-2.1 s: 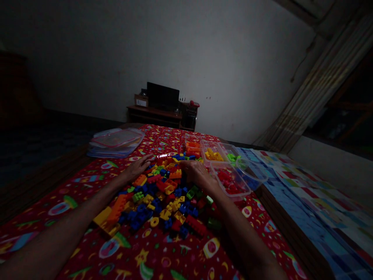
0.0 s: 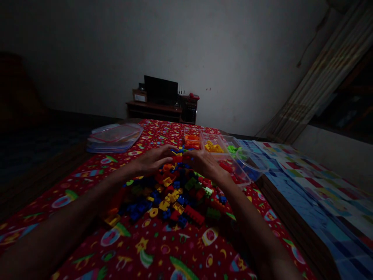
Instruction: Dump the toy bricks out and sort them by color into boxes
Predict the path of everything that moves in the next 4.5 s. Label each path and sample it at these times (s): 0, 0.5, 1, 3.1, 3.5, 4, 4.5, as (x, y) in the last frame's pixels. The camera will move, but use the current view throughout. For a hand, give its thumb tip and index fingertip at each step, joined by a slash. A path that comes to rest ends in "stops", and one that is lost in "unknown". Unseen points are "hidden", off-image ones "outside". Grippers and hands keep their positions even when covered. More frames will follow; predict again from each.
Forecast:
long orange brick: (116, 202) (116, 202) (116, 202) (116, 202) (116, 202) (116, 202) (133, 184)
red brick: (187, 158) (207, 159) (223, 161) hidden hidden hidden hidden
left hand: (175, 160)/(178, 152) (164, 156)/(168, 156) (154, 173)/(160, 170) (139, 174)/(147, 164) (145, 167)/(150, 160) (124, 188)/(133, 169) (141, 200)/(147, 183)
right hand: (185, 161)/(181, 158) (193, 158)/(195, 163) (221, 156)/(222, 156) (218, 152)/(222, 156) (178, 169)/(177, 165) (173, 180)/(169, 180) (181, 170)/(179, 173)

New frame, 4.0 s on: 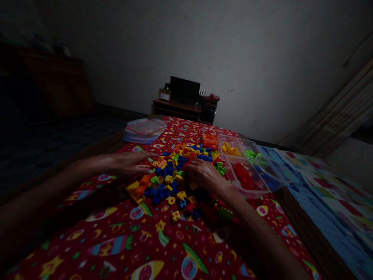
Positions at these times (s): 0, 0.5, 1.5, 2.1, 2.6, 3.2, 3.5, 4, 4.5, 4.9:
long orange brick: (143, 184) (157, 172) (196, 154) (211, 125) hidden hidden hidden hidden hidden hidden
small orange brick: hidden hidden hidden hidden hidden (192, 148) (200, 139) (213, 138) (207, 137) hidden
left hand: (149, 174)/(157, 159) (161, 187)/(167, 174) (195, 161)/(202, 150) (209, 127)/(209, 127) (198, 142)/(197, 143) (193, 150)/(190, 149) (200, 141)/(195, 144) (213, 140)/(207, 143) (209, 140)/(203, 142) (213, 129)/(210, 130)
right hand: (190, 174)/(186, 174) (198, 166)/(196, 169) (199, 161)/(193, 157) (201, 161)/(198, 162) (201, 161)/(198, 162) (201, 161)/(198, 161) (201, 161)/(198, 162) (208, 149)/(208, 146) (203, 154)/(203, 155) (200, 158)/(199, 156)

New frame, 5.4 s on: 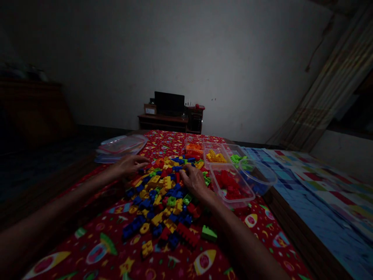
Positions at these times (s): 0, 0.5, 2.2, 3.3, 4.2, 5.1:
left hand: (152, 164)/(151, 165) (145, 175)/(147, 166) (138, 172)/(142, 170) (157, 183)/(161, 173) (153, 179)/(158, 181) (156, 183)/(159, 183)
right hand: (181, 171)/(181, 169) (186, 172)/(185, 172) (183, 178)/(181, 176) (190, 171)/(182, 160) (177, 168)/(172, 165) (214, 158)/(216, 161)

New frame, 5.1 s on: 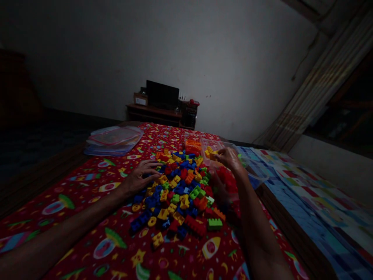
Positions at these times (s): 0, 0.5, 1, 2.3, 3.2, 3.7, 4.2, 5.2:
small yellow brick: hidden hidden hidden hidden hidden (181, 170) (192, 163) (207, 154)
left hand: (161, 178)/(160, 178) (161, 178)/(160, 178) (160, 176)/(160, 178) (158, 173)/(160, 178) (158, 173)/(160, 176) (157, 172)/(160, 167) (157, 172)/(161, 169) (157, 173)/(161, 169)
right hand: (215, 155)/(216, 158) (211, 153)/(208, 154) (201, 159)/(198, 161) (209, 152)/(209, 155) unknown

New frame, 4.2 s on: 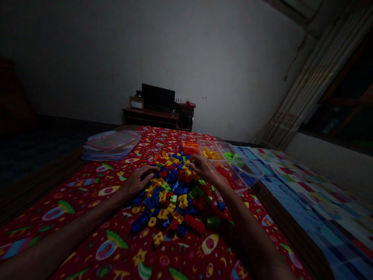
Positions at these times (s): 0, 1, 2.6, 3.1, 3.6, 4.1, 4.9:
small yellow brick: (189, 164) (204, 155) hidden hidden hidden hidden hidden
small orange piece: hidden (189, 162) (193, 161) (185, 151) hidden hidden hidden
right hand: (187, 164)/(188, 165) (204, 150)/(204, 154) (191, 161)/(197, 168) (184, 148)/(187, 155) (171, 176)/(170, 173) (174, 175)/(175, 176) (176, 172)/(177, 176)

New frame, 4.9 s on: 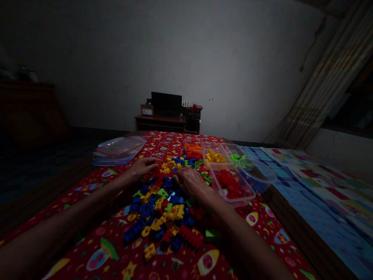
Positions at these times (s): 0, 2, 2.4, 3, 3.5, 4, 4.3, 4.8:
orange studded brick: hidden (164, 161) (181, 145) hidden hidden hidden hidden hidden
left hand: (161, 165)/(164, 164) (168, 159)/(165, 157) (183, 143)/(179, 143) (170, 162)/(169, 162) (167, 168)/(168, 169) (171, 159)/(169, 159) (192, 139)/(188, 140) unknown

